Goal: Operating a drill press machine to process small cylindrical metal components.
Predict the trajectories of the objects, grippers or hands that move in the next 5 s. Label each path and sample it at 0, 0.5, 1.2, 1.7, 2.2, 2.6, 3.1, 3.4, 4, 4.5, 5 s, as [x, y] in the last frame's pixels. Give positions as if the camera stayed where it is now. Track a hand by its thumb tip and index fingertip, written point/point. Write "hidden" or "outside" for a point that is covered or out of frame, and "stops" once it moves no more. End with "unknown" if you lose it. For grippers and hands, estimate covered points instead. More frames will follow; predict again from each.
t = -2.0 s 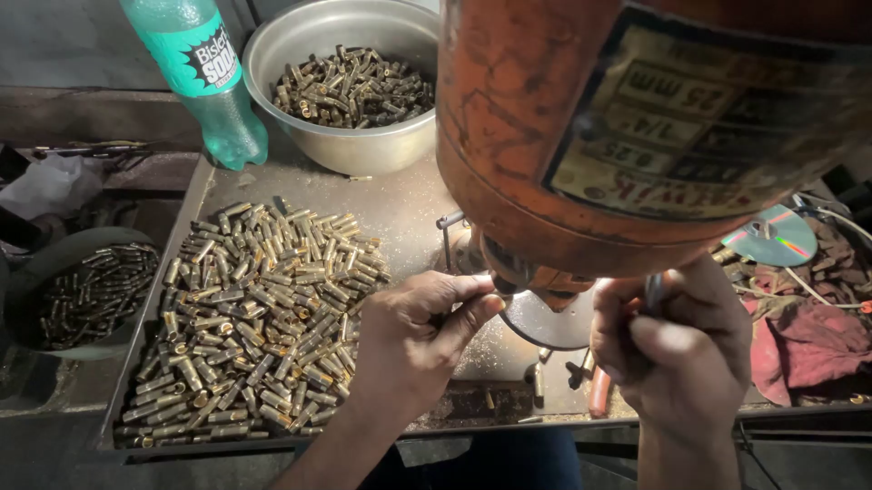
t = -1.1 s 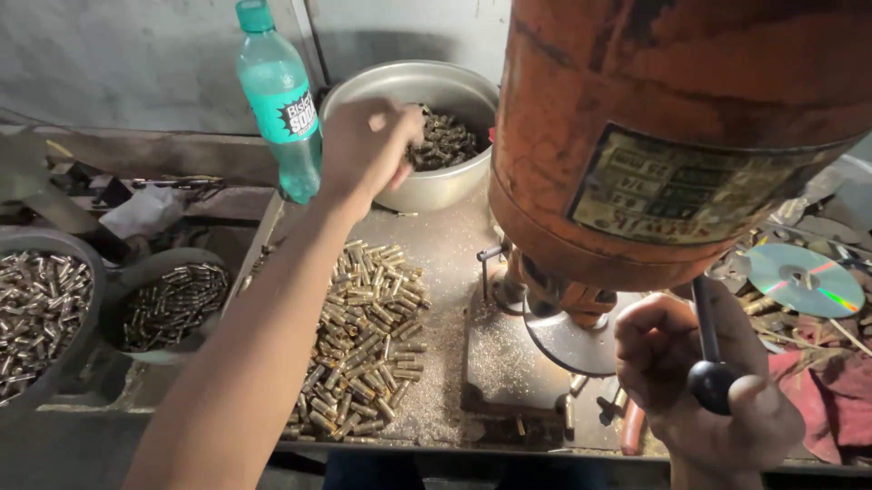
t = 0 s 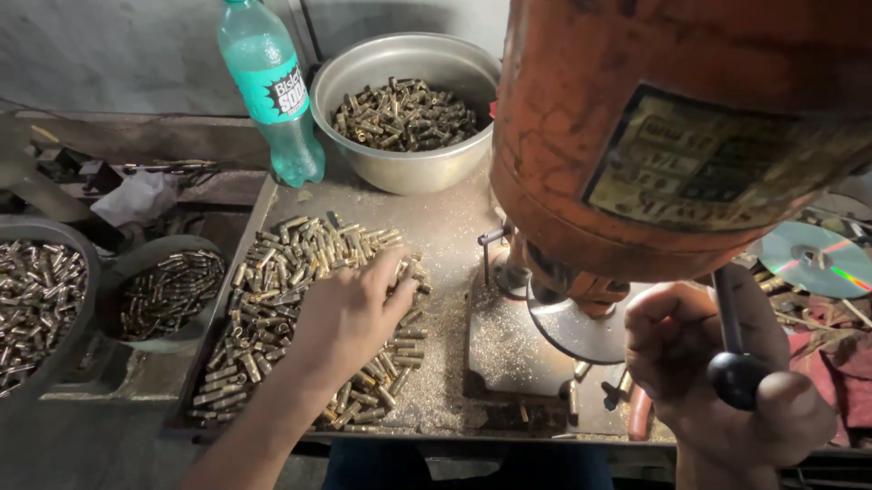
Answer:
drill press feed lever with black knob: [733, 354] [757, 346] [701, 336] [681, 317] [739, 345] [733, 337] [738, 347] [738, 345] [678, 321] [727, 344] [727, 338]
small brass cylinder: hidden [496, 295] [533, 297] [533, 297] [530, 286] hidden hidden hidden hidden hidden hidden
left hand: [408, 275]/[404, 247] [494, 307]/[492, 293] [524, 306]/[518, 289] [524, 309]/[522, 290] [519, 303]/[524, 280] [430, 250]/[432, 245] [469, 280]/[466, 259] [513, 304]/[508, 281] [529, 300]/[522, 281] [526, 301]/[524, 285] [435, 295]/[437, 287]
right hand: [790, 375]/[664, 297] outside/[704, 269] [725, 358]/[701, 249] [682, 332]/[685, 265] [844, 410]/[667, 249] [843, 400]/[678, 243] [858, 416]/[674, 262] [834, 409]/[669, 244] [692, 337]/[675, 267] [827, 397]/[661, 279] [813, 392]/[685, 252]

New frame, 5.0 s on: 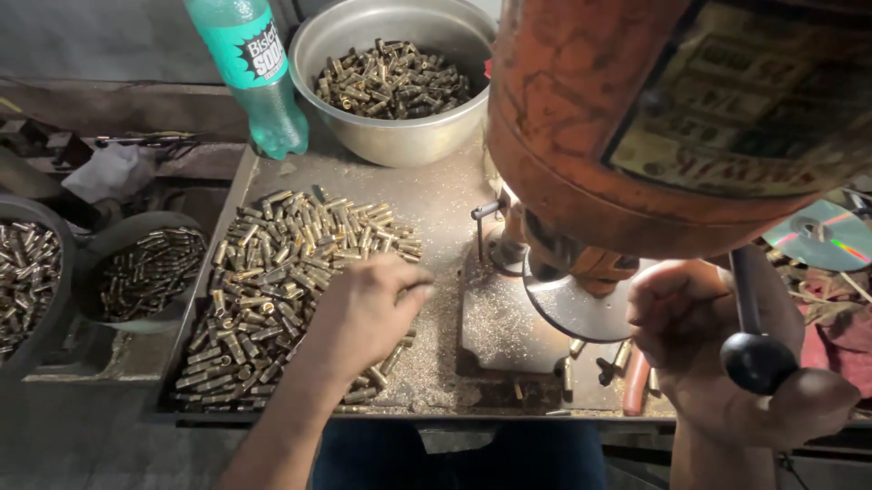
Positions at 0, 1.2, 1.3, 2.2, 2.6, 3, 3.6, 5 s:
drill press feed lever with black knob: [751, 335] [716, 330] [700, 322] [752, 345] [745, 350] [733, 353] [739, 344] [733, 344]
small brass cylinder: hidden hidden hidden hidden hidden hidden [506, 289] [487, 275]
left hand: [431, 285]/[433, 276] [534, 295]/[523, 277] [533, 294]/[522, 277] [381, 234]/[385, 252] [408, 298]/[404, 297] [393, 299]/[400, 303] [498, 302]/[495, 283] [479, 301]/[477, 279]
right hand: [858, 402]/[702, 238] [749, 357]/[706, 223] [708, 329]/[698, 233] outside/[700, 242] [844, 399]/[696, 231] [827, 393]/[675, 256] outside/[672, 311] [805, 384]/[658, 270]

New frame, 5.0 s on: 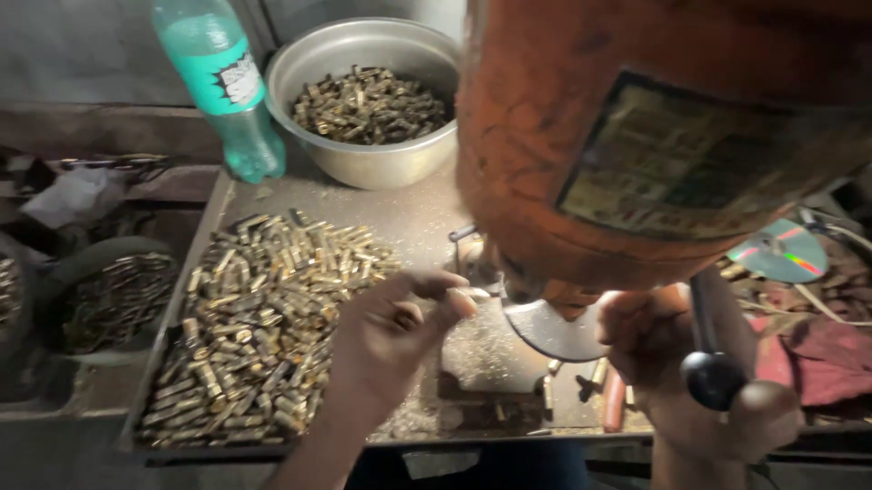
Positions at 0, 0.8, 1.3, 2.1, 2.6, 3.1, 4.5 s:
drill press feed lever with black knob: [707, 353] [706, 343] [709, 343] [710, 338] [670, 329] [692, 344] [715, 342]
left hand: [467, 318]/[465, 297] [407, 353]/[395, 350] [421, 329]/[425, 314] [487, 296]/[482, 281] [506, 297]/[496, 283] [505, 300]/[497, 284] [419, 298]/[416, 283]
right hand: [771, 389]/[636, 283] [770, 364]/[652, 257] [818, 392]/[663, 236] [833, 417]/[698, 249] [683, 345]/[641, 268] [718, 355]/[637, 266] [808, 392]/[666, 237]

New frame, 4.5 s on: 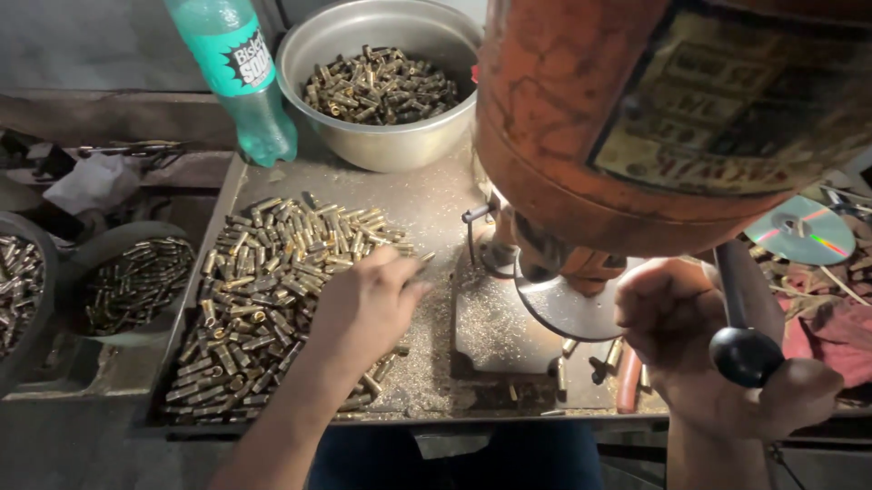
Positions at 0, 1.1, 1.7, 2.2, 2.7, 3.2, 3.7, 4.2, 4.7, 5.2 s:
drill press feed lever with black knob: [737, 329] [736, 339] [679, 309] [743, 342] [743, 330] [775, 316] [755, 306] [683, 287] [711, 313] [752, 316]
small brass cylinder: [424, 260] [517, 284] [527, 291] [526, 288] [542, 283] [535, 270] [527, 268] stops
left hand: [427, 285]/[424, 270] [511, 292]/[508, 278] [521, 295]/[511, 277] [520, 293]/[514, 273] [537, 288]/[525, 273] [520, 282]/[506, 276] [516, 277]/[500, 280] [525, 281]/[508, 274] [524, 285]/[513, 269] [516, 286]/[513, 263]
right hand: [841, 381]/[685, 222] [852, 420]/[670, 257] [685, 325]/[683, 277] [860, 417]/[677, 279] outside/[652, 256] outside/[668, 238] [834, 350]/[683, 233] [690, 311]/[669, 223] [735, 321]/[663, 220] outside/[661, 225]

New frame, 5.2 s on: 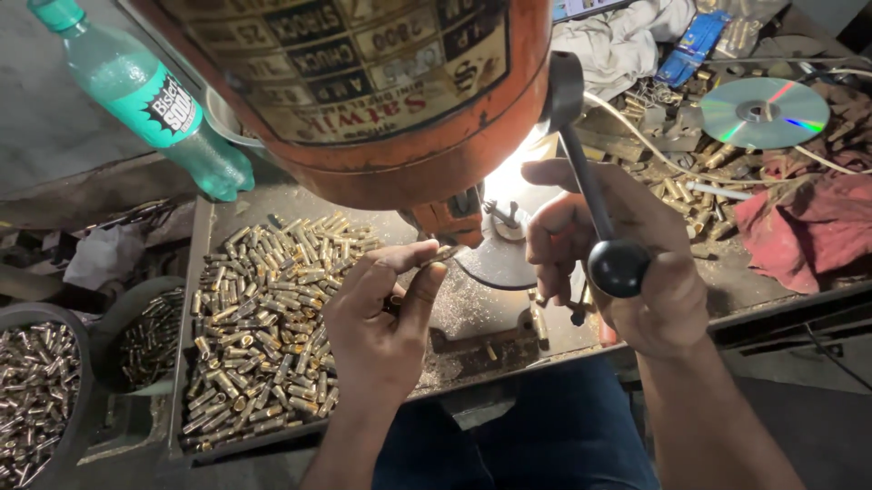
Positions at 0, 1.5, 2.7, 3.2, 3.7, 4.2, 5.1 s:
small brass cylinder: [446, 253] [419, 274] [467, 303] [446, 279] [440, 256] [408, 280] [393, 268]
left hand: [437, 267]/[429, 247] [415, 295]/[407, 274] [428, 301]/[431, 288] [438, 298]/[436, 276] [425, 274]/[427, 255] [402, 278]/[403, 268] [447, 302]/[457, 289]
right hand: [698, 269]/[541, 172] [524, 336]/[518, 301] [489, 321]/[490, 297] [486, 322]/[494, 291] [485, 323]/[493, 294] [487, 326]/[495, 300] [498, 309]/[498, 289]

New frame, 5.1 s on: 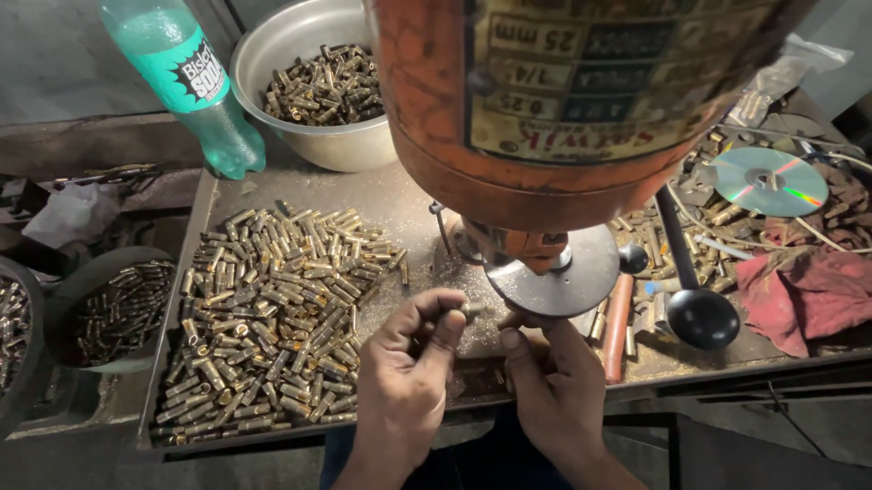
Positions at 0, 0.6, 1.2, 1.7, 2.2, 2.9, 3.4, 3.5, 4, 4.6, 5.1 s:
small brass cylinder: [471, 310] [464, 266] [471, 302] [441, 296] [458, 277] [458, 273] [448, 312] [454, 314] [444, 310] [451, 286] [458, 265]
small brass cylinder: hidden hidden hidden hidden [452, 313] [443, 331] [438, 342] [438, 336] [428, 319] [417, 302] [408, 288]
small brass cylinder: [508, 323] hidden hidden [495, 330] [495, 333] [494, 338] [471, 336] [466, 336] [440, 333] hidden hidden
left hand: [460, 319]/[470, 307] [449, 276]/[451, 263] [441, 291]/[452, 288] [437, 297]/[431, 271] [441, 279]/[451, 266] [453, 287]/[451, 267] [414, 308]/[426, 299] [412, 306]/[430, 299] [373, 303]/[435, 274] [463, 331]/[463, 317] [440, 276]/[435, 266]
right hand: [509, 335]/[511, 313] [505, 342]/[507, 318] [503, 345]/[506, 318] [508, 341]/[507, 328] [507, 344]/[505, 330] [507, 346]/[507, 334] [471, 344]/[473, 327] [459, 352]/[457, 326] [453, 358]/[451, 324] [482, 340]/[485, 323] [488, 348]/[493, 324]

